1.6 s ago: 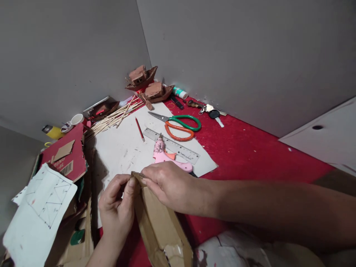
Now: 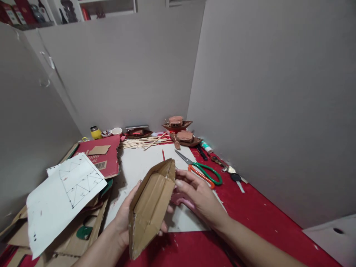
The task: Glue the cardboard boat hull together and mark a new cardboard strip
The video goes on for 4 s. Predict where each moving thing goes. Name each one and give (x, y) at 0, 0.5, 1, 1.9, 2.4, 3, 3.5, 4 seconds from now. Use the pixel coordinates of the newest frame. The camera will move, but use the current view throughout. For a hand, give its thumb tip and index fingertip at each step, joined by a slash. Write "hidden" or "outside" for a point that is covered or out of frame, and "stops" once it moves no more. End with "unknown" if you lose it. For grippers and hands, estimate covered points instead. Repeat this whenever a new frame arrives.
cardboard boat hull: (151, 206) (157, 199) (167, 182) (172, 183) (177, 168) (158, 210) (154, 220) (164, 232)
left hand: (143, 181)/(169, 198) (151, 187)/(153, 180) (145, 185)/(139, 176) (151, 192)/(149, 187) (148, 189)/(147, 185) (140, 181)/(151, 183) (153, 193)/(157, 185) (161, 198)/(168, 194)
right hand: (176, 179)/(172, 173) (169, 197)/(167, 202) (179, 196)/(171, 184) (185, 185)/(175, 171) (180, 192)/(177, 184) (179, 201)/(168, 202) (179, 199)/(170, 189) (170, 199)/(168, 207)

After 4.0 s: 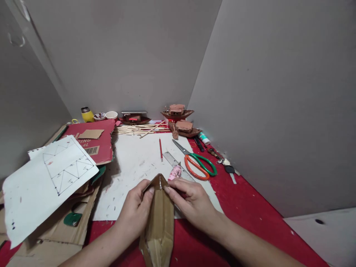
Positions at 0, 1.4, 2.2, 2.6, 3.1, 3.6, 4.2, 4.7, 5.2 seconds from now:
cardboard boat hull: (159, 221) (174, 238) (174, 237) (175, 237) (175, 237) (176, 238) (177, 242) (172, 241) (173, 246)
left hand: (158, 187)/(164, 183) (161, 192)/(158, 203) (163, 188)/(164, 191) (159, 183)/(164, 188) (159, 183)/(164, 185) (160, 184)/(165, 186) (162, 184)/(167, 185) (157, 182)/(163, 183) (161, 191)/(169, 189)
right hand: (166, 189)/(164, 196) (167, 190)/(163, 195) (168, 191)/(164, 198) (168, 192)/(164, 199) (166, 192)/(160, 189) (168, 193)/(161, 194) (166, 193)/(159, 193) (163, 197)/(163, 204) (163, 202)/(170, 213)

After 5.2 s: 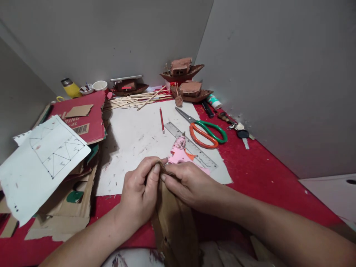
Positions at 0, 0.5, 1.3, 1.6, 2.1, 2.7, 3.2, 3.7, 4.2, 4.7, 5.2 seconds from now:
cardboard boat hull: (175, 221) (175, 217) (171, 217) (168, 215) (169, 209) (168, 209) (167, 210) (143, 204) (143, 210) (147, 202) (148, 200)
pink hot glue gun: (179, 154) (179, 154) (179, 154) (179, 154) (179, 154) (179, 154) (179, 154) (179, 154) (196, 149) (186, 170) (180, 173)
left hand: (159, 167)/(169, 164) (156, 162)/(164, 161) (153, 163)/(161, 164) (153, 163)/(158, 159) (152, 164)/(154, 176) (152, 162)/(158, 169) (153, 162)/(161, 160) (141, 153)/(147, 153) (142, 159)/(147, 157) stops
right hand: (163, 177)/(171, 187) (166, 174)/(160, 172) (169, 172)/(162, 171) (169, 171)/(166, 174) (168, 168)/(162, 172) (168, 169)/(164, 172) (166, 168)/(162, 174) (185, 148)/(185, 145) (199, 157)/(200, 144) (173, 184)/(161, 169) (169, 181)/(175, 184)

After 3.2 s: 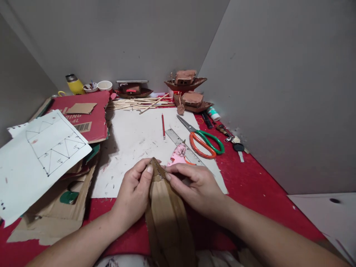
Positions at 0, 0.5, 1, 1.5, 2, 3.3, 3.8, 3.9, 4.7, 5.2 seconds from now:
cardboard boat hull: (168, 217) (142, 209) (142, 215) (147, 207) (148, 205) (148, 206) (147, 205) (147, 205) (149, 210) (151, 212)
pink hot glue gun: (178, 156) (178, 156) (199, 161) (189, 178) (181, 179) (180, 181) (179, 185) (178, 185) (175, 167) (172, 156)
left hand: (156, 166)/(164, 165) (145, 156)/(150, 157) (145, 163)/(149, 161) (146, 161)/(146, 163) (145, 160)/(147, 161) (145, 160)/(147, 162) (144, 159)/(145, 161) (143, 159)/(145, 160) (145, 162)/(146, 163) (151, 167)/(154, 163)
right hand: (169, 174)/(163, 179) (187, 155)/(187, 152) (202, 166)/(203, 153) (176, 190)/(164, 175) (170, 187)/(176, 191) (170, 190)/(181, 195) (168, 193)/(183, 198) (168, 193)/(182, 198) (179, 174)/(183, 164) (163, 172)/(160, 176)

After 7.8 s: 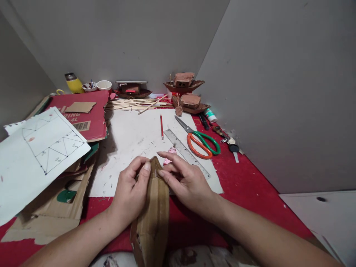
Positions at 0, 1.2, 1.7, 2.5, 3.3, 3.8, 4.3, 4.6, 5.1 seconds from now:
cardboard boat hull: (151, 212) (153, 213) (153, 214) (153, 215) (157, 220) stops
left hand: (150, 165)/(156, 167) (149, 163)/(154, 157) (150, 160)/(160, 162) (152, 160)/(159, 167) (159, 164)/(164, 174) (155, 161)/(164, 165) (162, 178)/(160, 166) stops
right hand: (162, 171)/(157, 157) (160, 172)/(157, 173) (158, 174)/(155, 175) (158, 175)/(156, 171) (163, 168)/(159, 169) (164, 168)/(164, 173) (166, 170)/(166, 175) (166, 172)/(168, 176) (168, 173)/(168, 180)

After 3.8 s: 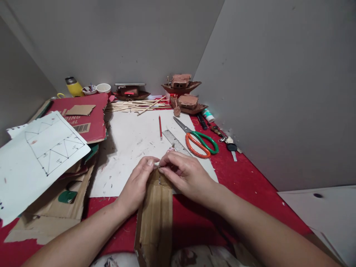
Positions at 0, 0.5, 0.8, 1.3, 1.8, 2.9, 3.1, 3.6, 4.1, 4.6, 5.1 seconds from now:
cardboard boat hull: (155, 217) (155, 219) (155, 220) (156, 220) (154, 198) (159, 204) (163, 211) (172, 220) (173, 222) (173, 221) (171, 224)
left hand: (154, 160)/(162, 164) (160, 177)/(158, 165) (161, 176)/(156, 165) (159, 175)/(157, 166) (152, 159)/(159, 160) (148, 156)/(149, 154) (151, 160)/(151, 162) (155, 169)/(158, 174) (155, 169)/(157, 172) (157, 168)/(160, 173) (161, 167)/(164, 171)
right hand: (162, 168)/(162, 172) (164, 169)/(164, 174) (165, 171)/(166, 175) (166, 172)/(166, 179) (174, 156)/(175, 156) (166, 163)/(177, 179) (164, 166)/(163, 172) (168, 171)/(165, 183) (167, 172)/(164, 182) stops

